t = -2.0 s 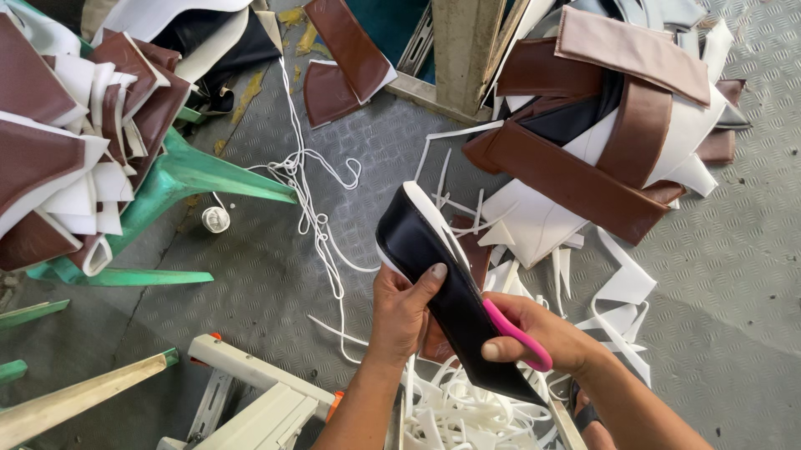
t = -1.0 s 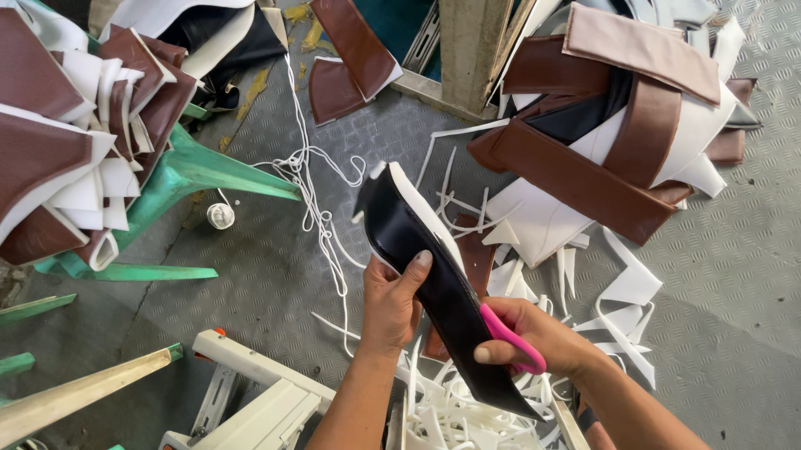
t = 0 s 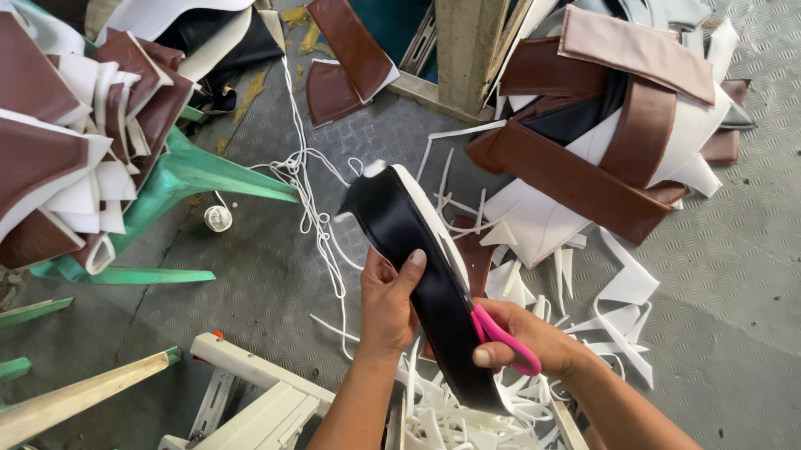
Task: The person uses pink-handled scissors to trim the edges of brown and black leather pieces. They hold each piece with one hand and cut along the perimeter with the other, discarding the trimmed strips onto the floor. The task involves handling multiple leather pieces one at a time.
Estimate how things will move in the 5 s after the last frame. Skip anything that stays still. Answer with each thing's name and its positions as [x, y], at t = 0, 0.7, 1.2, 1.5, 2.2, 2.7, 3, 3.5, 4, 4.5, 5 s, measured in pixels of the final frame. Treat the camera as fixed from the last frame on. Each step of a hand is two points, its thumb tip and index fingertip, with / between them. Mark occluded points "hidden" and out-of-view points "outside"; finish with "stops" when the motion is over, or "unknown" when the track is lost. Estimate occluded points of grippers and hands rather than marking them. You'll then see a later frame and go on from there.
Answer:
black leather piece with white foam backing: [434, 281] [449, 285] [430, 284] [423, 248] [436, 264] [413, 236] [429, 249] [436, 254] [435, 250] [417, 237] [415, 239]
left hand: [421, 254]/[409, 226] [443, 266]/[434, 237] [407, 245]/[409, 229] [421, 254]/[416, 240] [418, 259]/[425, 243] [428, 259]/[426, 245] [434, 261]/[432, 249] [442, 268]/[440, 252] [442, 269]/[440, 256] [435, 265]/[432, 246] [440, 276]/[438, 258]
right hand: [475, 359]/[450, 332] [481, 346]/[457, 320] [474, 365]/[448, 341] [469, 358]/[446, 331] [468, 351]/[456, 330] [470, 356]/[445, 320] [475, 354]/[455, 326] [486, 351]/[460, 326] [489, 350]/[464, 325] [492, 357]/[476, 333] [490, 356]/[486, 335]

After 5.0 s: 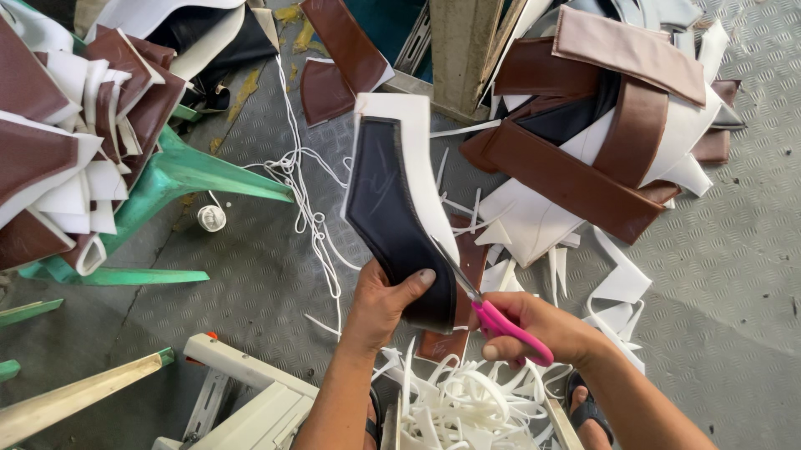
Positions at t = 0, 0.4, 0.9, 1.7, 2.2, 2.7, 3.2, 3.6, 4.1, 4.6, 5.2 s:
pink-handled scissors: [483, 307] [482, 306] [481, 309] [489, 318] [479, 320] [494, 341] [493, 344] [485, 322] [486, 315] [487, 300] [488, 310]
black leather piece with white foam backing: [405, 238] [414, 242] [408, 240] [420, 251] [423, 260] [433, 258] [428, 282] [435, 274] [450, 285] [457, 285] [454, 296]
left hand: [430, 273]/[429, 256] [440, 281]/[438, 261] [426, 269]/[426, 248] [433, 266]/[435, 255] [411, 257]/[418, 245] [429, 264]/[432, 256] [409, 255]/[389, 216] [424, 263]/[406, 228] [441, 273]/[428, 238] [453, 283]/[444, 249] [439, 278]/[437, 256]
right hand: [481, 353]/[477, 332] [487, 356]/[475, 328] [473, 349]/[469, 329] [469, 349]/[451, 312] [456, 349]/[442, 314] [451, 329]/[439, 304] [447, 342]/[429, 324] [450, 339]/[444, 321] [455, 325]/[446, 309] [464, 325]/[449, 297] [485, 340]/[444, 318]

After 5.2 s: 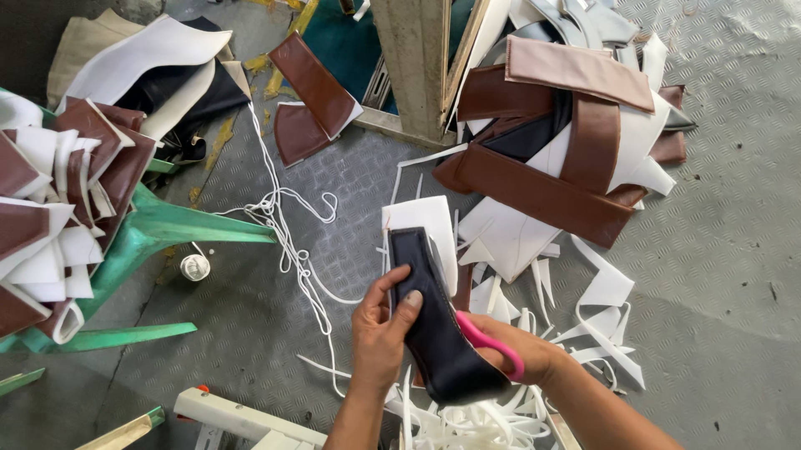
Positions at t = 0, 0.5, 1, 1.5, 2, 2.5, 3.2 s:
pink-handled scissors: [466, 324] [457, 324] [457, 320] [459, 309] [473, 324] stops
black leather piece with white foam backing: [434, 312] [429, 324] [431, 325] [431, 327] [407, 320] [405, 332] [414, 333]
left hand: [417, 296]/[414, 275] [410, 294]/[408, 267] [412, 297]/[411, 270] [426, 301]/[422, 279] [402, 305]/[405, 280] [402, 332]/[415, 304] [412, 335]/[429, 308]
right hand: [461, 354]/[426, 336] [459, 353]/[424, 337] [462, 346]/[426, 330] [452, 345]/[432, 322] [484, 365]/[463, 345] [483, 383]/[474, 355] [472, 372]/[472, 352]

